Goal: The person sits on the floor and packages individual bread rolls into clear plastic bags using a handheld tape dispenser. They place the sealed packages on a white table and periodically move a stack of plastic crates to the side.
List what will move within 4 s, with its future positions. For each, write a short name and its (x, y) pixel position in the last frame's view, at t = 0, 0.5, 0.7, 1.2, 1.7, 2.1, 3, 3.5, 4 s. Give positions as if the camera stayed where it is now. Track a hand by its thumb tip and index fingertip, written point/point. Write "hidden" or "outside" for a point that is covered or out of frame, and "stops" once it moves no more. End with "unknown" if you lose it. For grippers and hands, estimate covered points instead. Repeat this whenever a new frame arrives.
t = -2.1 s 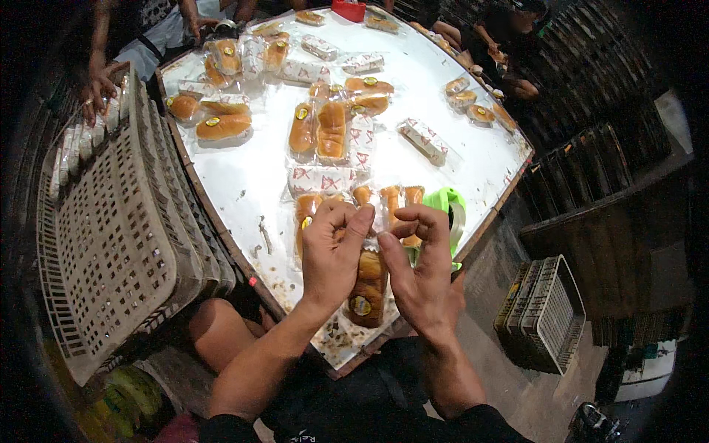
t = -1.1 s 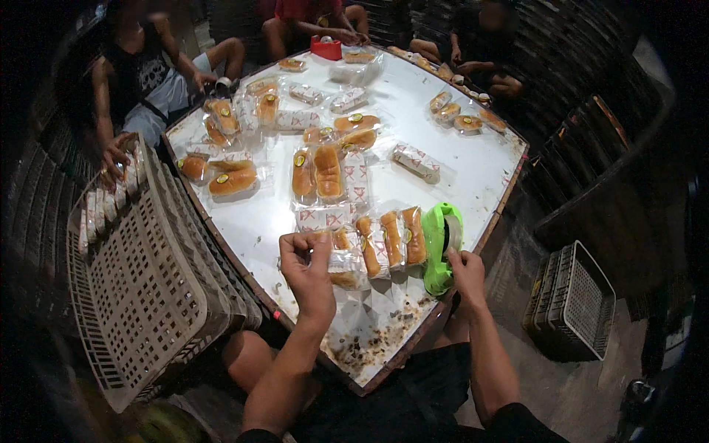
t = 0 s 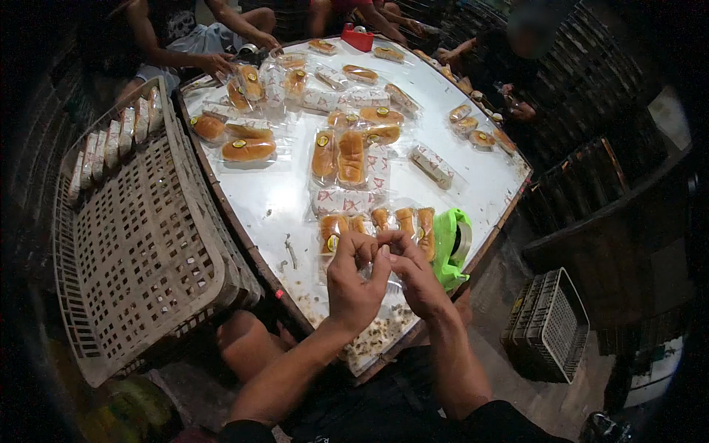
bagged bread roll: (371, 271) (298, 213) (309, 241) (311, 244) stops
bagged bread roll: (343, 202) (343, 202) (343, 202) (301, 191) (381, 274) (421, 287) (393, 259) (398, 265) (408, 285)
left hand: (383, 248)/(366, 256) (326, 207)/(294, 203) (323, 216)/(291, 222) (326, 207)/(299, 184) (360, 228)/(365, 224) (421, 279)/(405, 280) (386, 234)/(388, 243) (415, 247)/(395, 249) (397, 253)/(379, 248)
right hand: (383, 253)/(379, 236) (370, 214)/(380, 201) (392, 199)/(405, 187) (336, 246)/(354, 214) (391, 265)/(399, 240) (464, 272)/(460, 269) (390, 251)/(410, 217) (413, 256)/(420, 249) (461, 262)/(465, 267)

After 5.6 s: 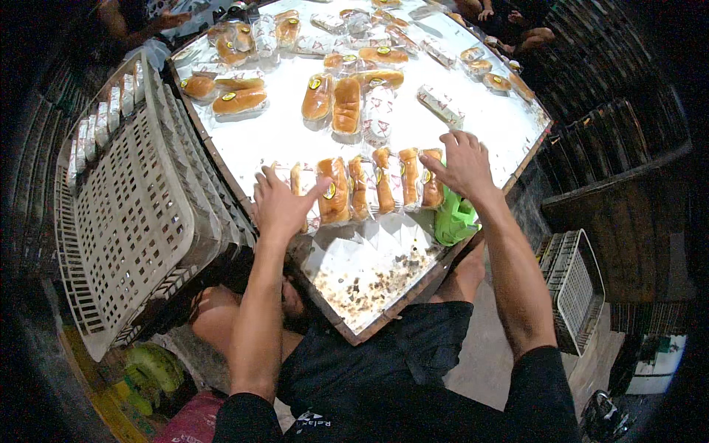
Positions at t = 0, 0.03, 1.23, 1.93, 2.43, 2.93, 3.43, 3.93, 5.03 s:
bagged bread roll: (304, 188) (304, 188) (95, 299) (98, 290) stops
bagged bread roll: (282, 186) (284, 176) (89, 306) (89, 302) stops
bagged bread roll: (333, 190) (333, 190) (94, 282) (107, 269) stops
bagged bread roll: (360, 187) (360, 187) (107, 271) (118, 256) stops
bagged bread roll: (384, 181) (384, 181) (116, 253) (132, 238) stops
bagged bread roll: (410, 178) (410, 178) (137, 230) (149, 218) stops
bagged bread roll: (432, 181) (432, 181) (169, 210) (167, 199) stops
bagged bread roll: (379, 115) (379, 115) (379, 115) (379, 115) (405, 134) (427, 224) (380, 188) (340, 173) (366, 220)
left hand: (324, 181)/(269, 169) (331, 186)/(267, 164) (84, 279)/(80, 285) (115, 203)/(108, 174) (395, 225)/(365, 179) (426, 234)/(416, 162) (342, 157)/(354, 159) (322, 166)/(330, 169) (322, 185)/(335, 190)
right hand: (421, 156)/(440, 142) (423, 156)/(446, 140) (128, 180)/(134, 119) (365, 193)/(385, 170) (405, 149)/(421, 136) (442, 195)/(420, 183) (387, 193)/(398, 171) (405, 184)/(406, 179) (419, 204)/(420, 198)

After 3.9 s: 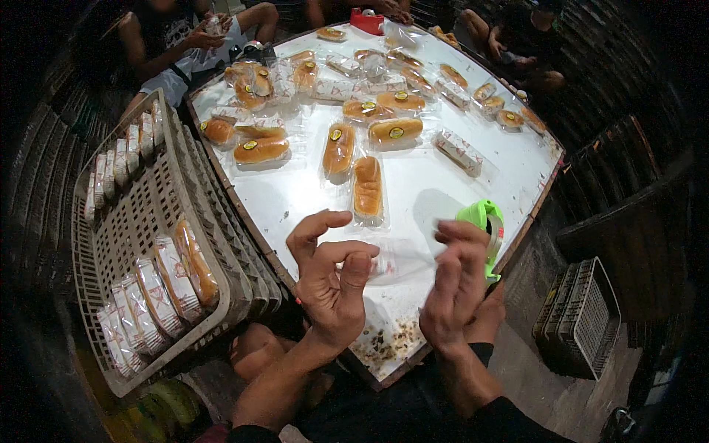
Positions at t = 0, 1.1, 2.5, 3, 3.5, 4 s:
bagged bread roll: (377, 264) (399, 303) (388, 274) (402, 282) (399, 285) (409, 295)
left hand: (358, 252)/(364, 251) (358, 272)/(369, 271) (401, 251)/(385, 246) (392, 247)/(386, 241) (389, 237)/(389, 223) (397, 260)/(395, 231)
right hand: (434, 264)/(435, 258) (447, 284)/(448, 275) (400, 252)/(411, 249) (491, 261)/(492, 269) (459, 282)/(453, 295) (409, 269)/(404, 254)

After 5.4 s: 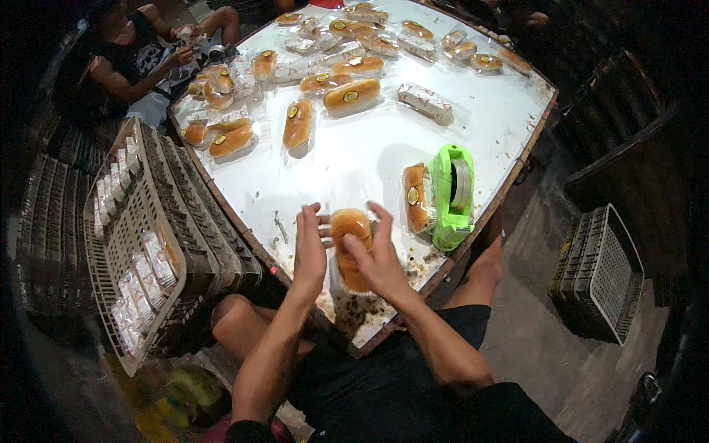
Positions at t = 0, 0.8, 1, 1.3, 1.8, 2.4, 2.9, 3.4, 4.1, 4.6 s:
bagged bread roll: (352, 249) (352, 262) (350, 240) (364, 240) (372, 276) (350, 243) (364, 237) (360, 242) (356, 247) (395, 195)
left hand: (309, 208)/(321, 207) (310, 212)/(327, 210) (345, 230)/(334, 215) (345, 213)/(357, 222) (358, 215)/(361, 227) (340, 208)/(324, 210) (349, 200)/(337, 204) (349, 218)/(338, 218) (330, 208)/(317, 199) (382, 179)/(370, 174)
right hand: (349, 235)/(367, 207) (386, 218)/(386, 218) (388, 206)/(387, 207) (366, 230)/(375, 204) (377, 240)/(384, 229) (463, 212)/(474, 221) (429, 249)/(427, 263) (364, 224)/(367, 211) (367, 242)/(358, 248) (482, 166)/(487, 161)

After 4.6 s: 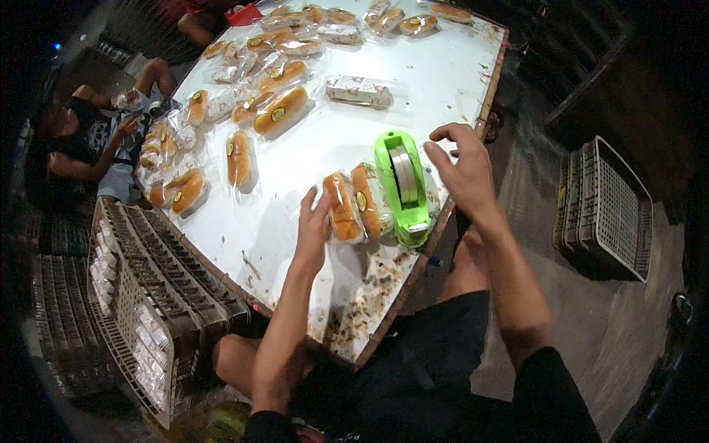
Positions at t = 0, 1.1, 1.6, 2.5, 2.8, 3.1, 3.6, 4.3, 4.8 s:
bagged bread roll: (342, 206) (328, 199) stops
bagged bread roll: (359, 91) (318, 263) (339, 276) (285, 267) (283, 259) (308, 302) (299, 289) (328, 288) (302, 289)
left hand: (324, 193)/(318, 188) (244, 254)/(254, 242) (294, 287)/(272, 246) (232, 271)/(241, 257) (245, 248)/(264, 247) (265, 250)/(275, 252) (274, 245)/(272, 252) (297, 250)/(288, 225) (279, 264)/(255, 240)
right hand: (428, 145)/(434, 138) (297, 258)/(306, 246) (339, 248)/(340, 240) (264, 230)/(266, 228) (243, 271)/(251, 215) (283, 263)/(278, 236) (288, 247)/(297, 229) (429, 228)/(437, 237) (299, 264)/(304, 233)

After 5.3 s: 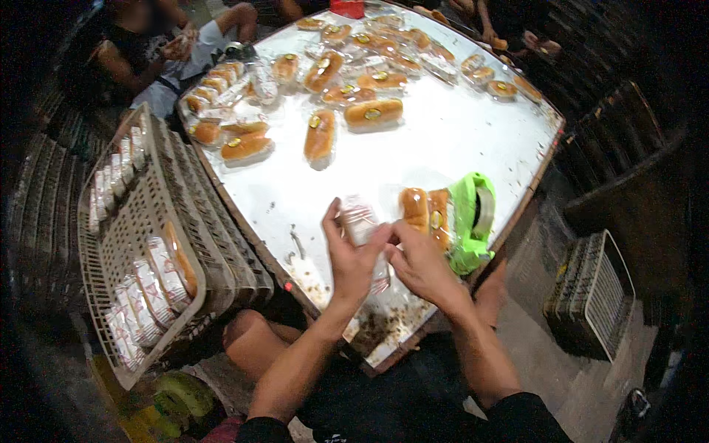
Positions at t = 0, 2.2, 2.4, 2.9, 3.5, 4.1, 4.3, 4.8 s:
bagged bread roll: (361, 233) (389, 206) stops
bagged bread roll: (320, 135) (395, 264) (374, 269) (389, 256) (388, 267) (379, 265) (375, 264) (381, 297)
left hand: (370, 218)/(346, 200) (376, 240)/(390, 245) (348, 224)/(361, 227) (395, 238)/(380, 237) (384, 234)/(365, 242) (367, 229)/(357, 241) (357, 233)/(349, 245) (357, 242)/(356, 241)
right hand: (396, 237)/(397, 230) (415, 236)/(426, 208) (368, 250)/(375, 213) (399, 238)/(403, 237) (475, 231)/(481, 238) (386, 269)/(389, 260) (377, 253)/(383, 230) (387, 274)/(372, 269)

